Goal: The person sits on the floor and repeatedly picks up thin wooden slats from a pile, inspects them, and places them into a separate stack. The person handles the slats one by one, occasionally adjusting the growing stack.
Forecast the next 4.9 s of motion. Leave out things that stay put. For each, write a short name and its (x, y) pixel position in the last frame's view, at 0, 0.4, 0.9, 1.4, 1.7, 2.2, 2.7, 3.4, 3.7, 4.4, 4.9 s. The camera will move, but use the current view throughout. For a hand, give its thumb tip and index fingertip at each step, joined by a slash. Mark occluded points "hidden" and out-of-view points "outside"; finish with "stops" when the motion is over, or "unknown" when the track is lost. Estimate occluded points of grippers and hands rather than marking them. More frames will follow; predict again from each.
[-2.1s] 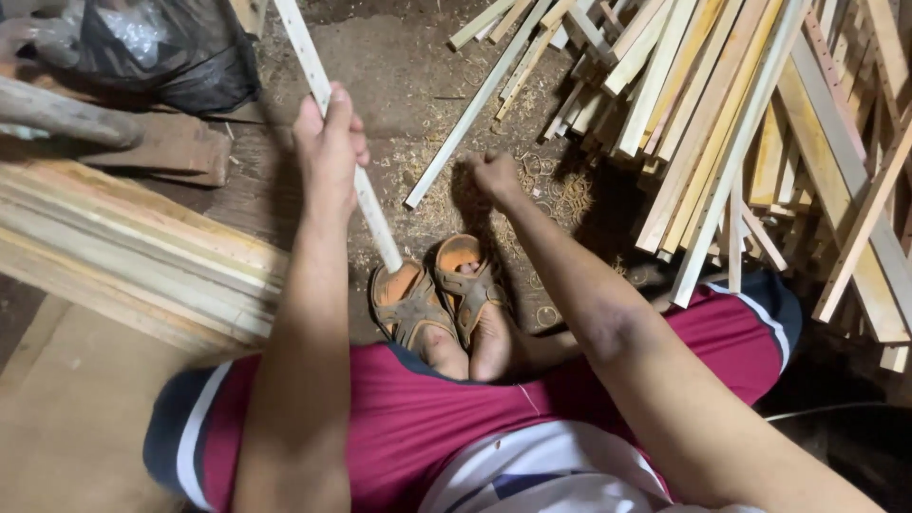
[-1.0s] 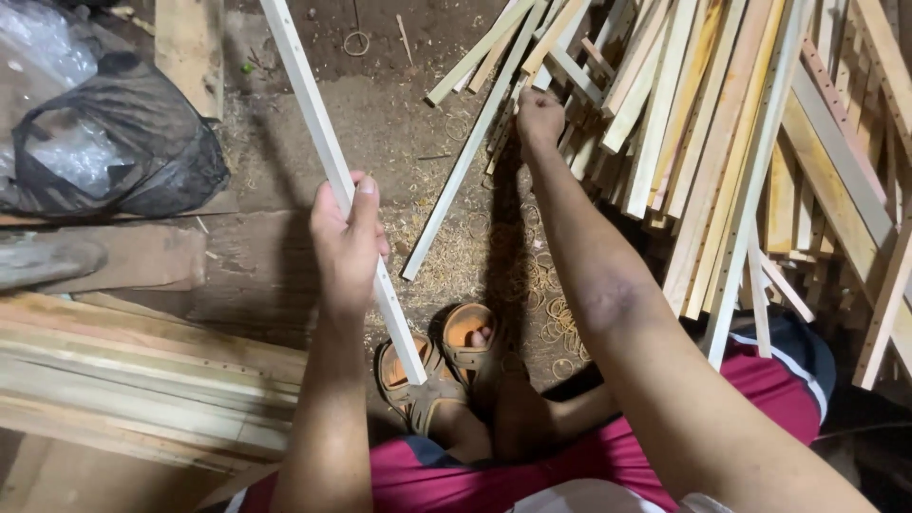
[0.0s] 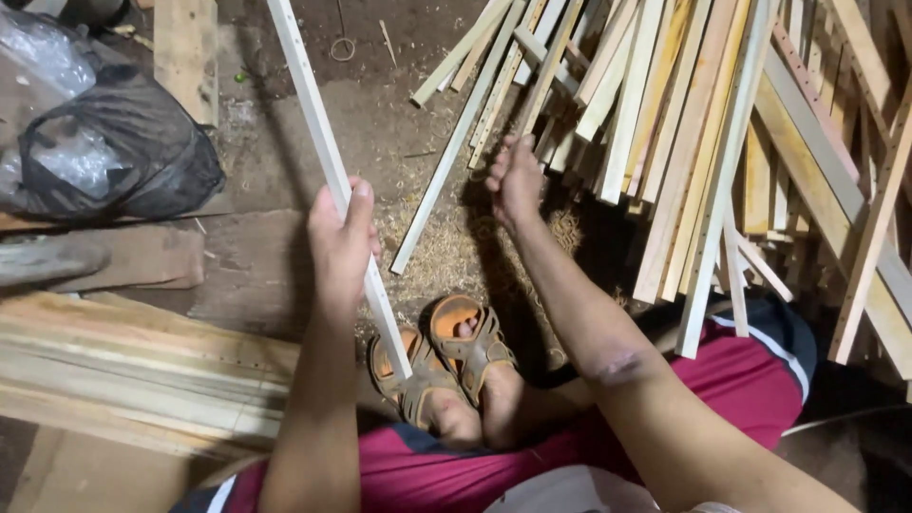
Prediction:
grey-white wooden slat: (336, 178) (350, 190) (329, 193) (315, 157) (331, 163) (405, 165) (469, 152) (478, 180) (486, 153) (485, 182) (485, 182)
tan wooden slat: (551, 64) (394, 137) (327, 169) (310, 111) (335, 120) (423, 145) (489, 140) (492, 156) (497, 157) (509, 160) (509, 160)
yellow-green wooden slat: (462, 50) (462, 50) (462, 50) (483, 20) (485, 60) (535, 118) (559, 117) (579, 140) (544, 143) (470, 126) (446, 134)
pinkish drilled wooden slat: hidden hidden hidden hidden hidden hidden hidden (619, 65) (619, 65) (617, 36) (603, 39)
left hand: (359, 184)/(360, 183) (384, 198)/(368, 199) (369, 200)/(356, 194) (366, 201)/(354, 204) (378, 200)/(365, 202) (439, 187)/(421, 184) (496, 174)/(471, 161) (498, 181)/(484, 176) (530, 158)/(492, 152) (474, 154)/(456, 141) (464, 158)/(446, 143)
right hand: (533, 139)/(505, 140) (413, 252)/(402, 256) (483, 109)/(481, 128) (416, 80)/(447, 95) (462, 136)/(453, 148) (504, 219)/(499, 217) (529, 238)/(546, 227) (543, 238)/(537, 240) (523, 252)/(521, 244) (584, 110)/(590, 130) (526, 133)/(537, 145)

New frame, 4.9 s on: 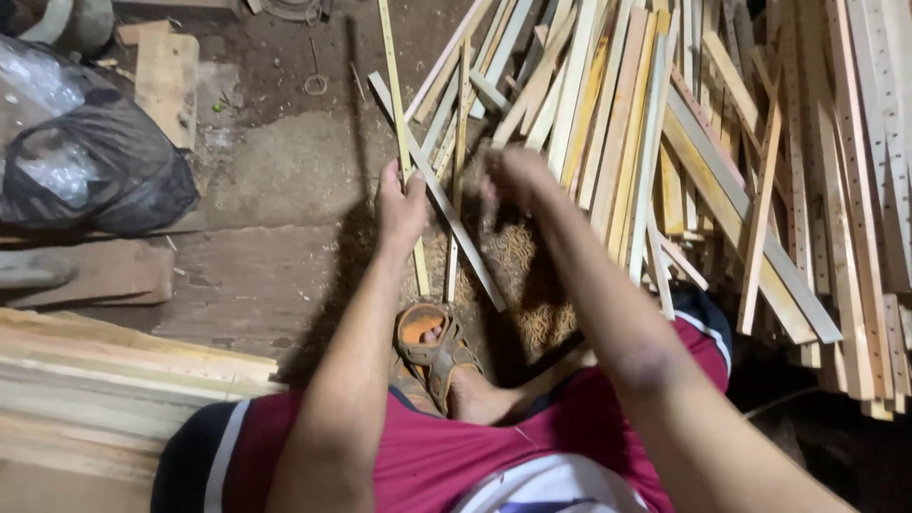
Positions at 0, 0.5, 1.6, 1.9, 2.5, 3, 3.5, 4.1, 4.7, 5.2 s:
grey-white wooden slat: (437, 192) (437, 192) (439, 194) (436, 210) (419, 188) (390, 222) (347, 221) (293, 171) (324, 147) (365, 143)
tan wooden slat: (459, 164) (459, 164) (459, 164) (459, 164) (459, 164) (459, 164) (459, 164) (433, 176) (446, 148) (446, 148)
yellow-green wooden slat: (402, 135) (401, 153) (348, 191) (346, 180) (350, 159) (341, 160) stops
pinkish drilled wooden slat: (534, 78) (502, 150) (375, 242) (367, 238) (365, 220) (385, 234) (351, 240) (292, 200) (325, 171) (366, 175)
white drilled wooden slat: hidden hidden hidden hidden hidden hidden (558, 133) (558, 133) (558, 133) (569, 111)
left hand: (423, 174)/(407, 164) (408, 183)/(408, 179) (370, 203)/(380, 213) (360, 210)/(372, 215) (354, 204)/(378, 219) (373, 203)/(394, 204) (361, 189)/(371, 212) (316, 167)/(326, 194) (355, 165)/(363, 179) (392, 160)/(398, 196)
right hand: (477, 155)/(488, 168) (467, 257)/(469, 248) (444, 271)/(458, 269) (458, 278)/(454, 271) (448, 280)/(451, 255) (417, 313)/(417, 279) (419, 272)/(410, 294) (439, 205)/(440, 210) (456, 117)/(465, 104) (549, 179)/(563, 184)

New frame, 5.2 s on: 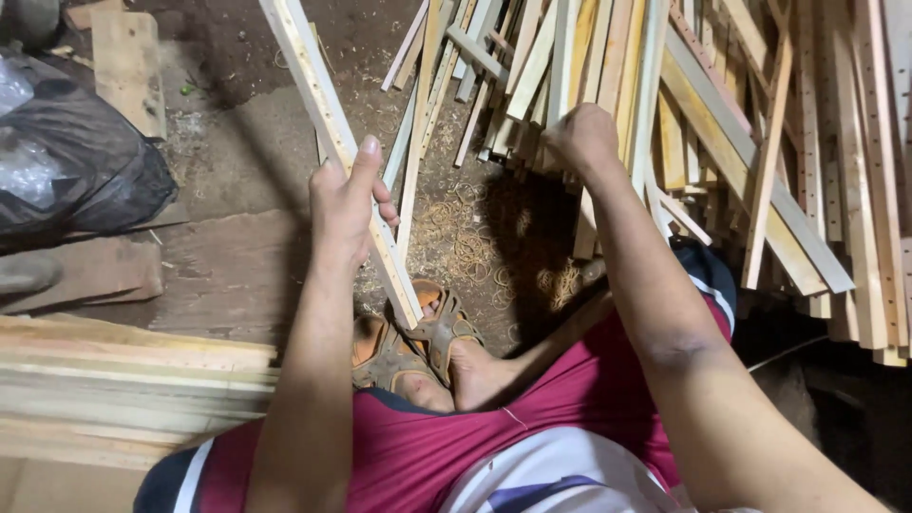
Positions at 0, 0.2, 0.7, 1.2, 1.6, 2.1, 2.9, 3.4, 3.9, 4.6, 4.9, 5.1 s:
grey-white wooden slat: (339, 121) (363, 125) (404, 147) (410, 167) (376, 170) (371, 159) hidden hidden hidden hidden hidden hidden
tan wooden slat: (418, 128) (418, 128) (418, 128) (418, 128) (418, 128) (418, 128) (418, 128) (418, 128) (418, 128) (420, 142) (387, 108) (387, 108)
pinkish drilled wooden slat: (342, 157) (367, 155) (404, 175) (406, 187) (375, 189) (368, 177) (365, 200) (351, 218) (328, 237) (311, 200) (308, 190) (305, 187)
white drilled wooden slat: (563, 64) (573, 67) (474, 116) (426, 169) (387, 167) (382, 159) (378, 192) hidden hidden hidden hidden hidden
cream wooden slat: hidden hidden hidden hidden (560, 86) (551, 68) (423, 189) (368, 205) (341, 236) hidden hidden hidden
left hand: (370, 137)/(381, 176) (397, 141)/(401, 168) (433, 160)/(442, 160) (436, 180)/(432, 191) (402, 164)/(392, 170) (399, 166)/(392, 181) (397, 177)/(395, 198) (388, 199)/(389, 208) (324, 186)/(328, 195) (355, 198)/(338, 193) stops
right hand: (545, 141)/(561, 146) (577, 129)/(571, 140) (506, 240)/(493, 231) (441, 310)/(428, 291) (477, 140)/(508, 141) (531, 149)/(520, 145) (465, 298)/(461, 305) (414, 340)/(404, 273) (449, 290)/(418, 298) (422, 180)/(439, 182) (401, 151)/(407, 154) (421, 131)/(428, 132)

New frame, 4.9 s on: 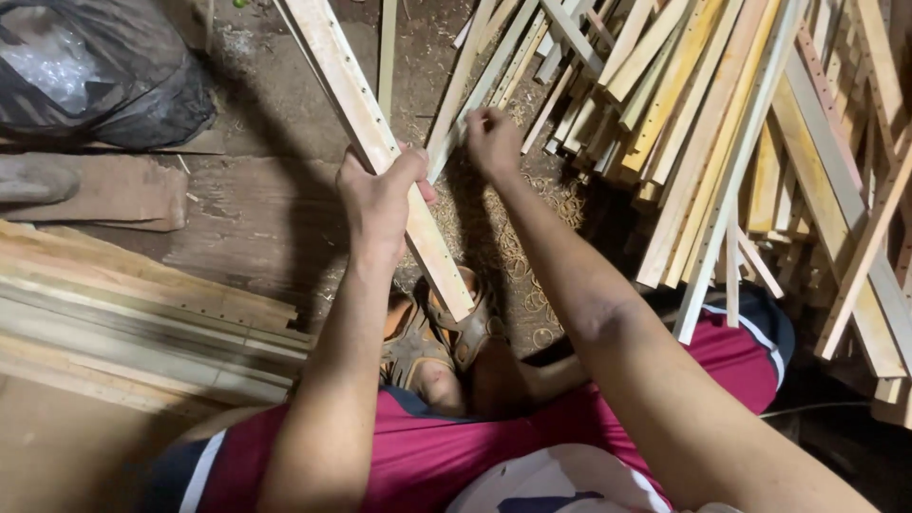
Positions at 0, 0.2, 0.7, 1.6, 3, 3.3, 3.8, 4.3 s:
pinkish drilled wooden slat: (378, 150) (374, 144) (379, 139) (406, 152) (430, 175) (357, 195) (385, 239) (324, 232)
yellowish drilled wooden slat: (520, 60) (520, 60) (527, 43) (439, 143) (451, 170) (378, 179) (408, 231) (355, 222)
left hand: (419, 167)/(404, 155) (421, 164)/(405, 153) (425, 164)/(403, 153) (456, 174)/(449, 169) (471, 202)/(402, 176) (380, 175)/(379, 126) (381, 207)/(402, 198) (260, 184)/(251, 163)
right hand: (460, 119)/(464, 124) (486, 101)/(492, 104) (494, 88)/(498, 91) (456, 287)/(455, 260) (479, 339)/(513, 231) (492, 344)/(490, 270) (492, 376)/(475, 313) (622, 260)/(528, 234)

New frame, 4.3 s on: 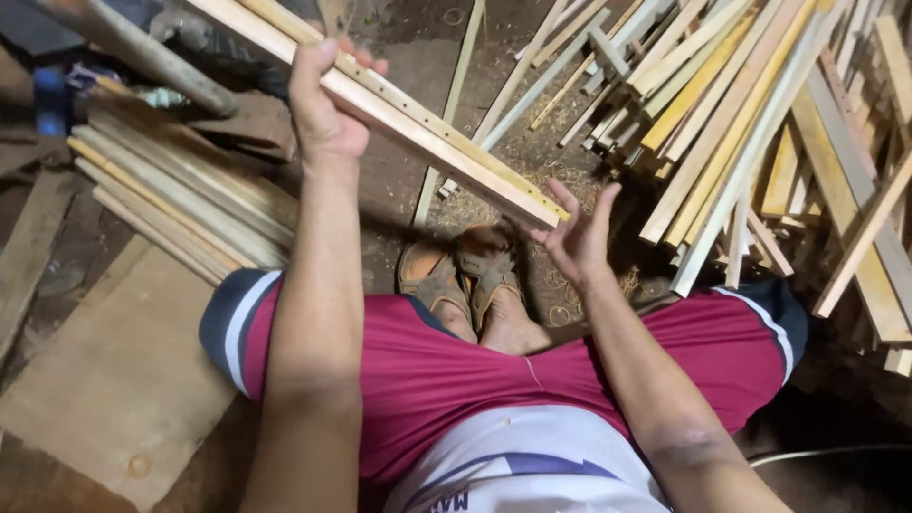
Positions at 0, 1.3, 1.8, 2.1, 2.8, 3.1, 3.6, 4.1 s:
pinkish drilled wooden slat: (378, 107) (489, 173) (357, 119) (369, 148) (458, 130) (505, 136) (486, 179) (426, 110)
yellowish drilled wooden slat: (399, 100) hidden (371, 108) (387, 140) hidden hidden hidden hidden
tan rubber band: hidden hidden hidden hidden hidden (539, 147) (605, 135) (441, 4)
left hand: (345, 43)/(343, 39) (469, 209)/(487, 152) (326, 35)/(334, 45) (384, 50)/(351, 45) (466, 164)/(468, 123) (517, 179)/(520, 106) (496, 227)/(497, 198) (466, 101)/(459, 67)
right hand: (607, 183)/(540, 178) (691, 11)/outside (440, 264)/(438, 228) (468, 226)/(463, 229) (549, 170)/(550, 178) (536, 141)/(536, 144) (591, 123)/(560, 112) (492, 182)/(501, 120)

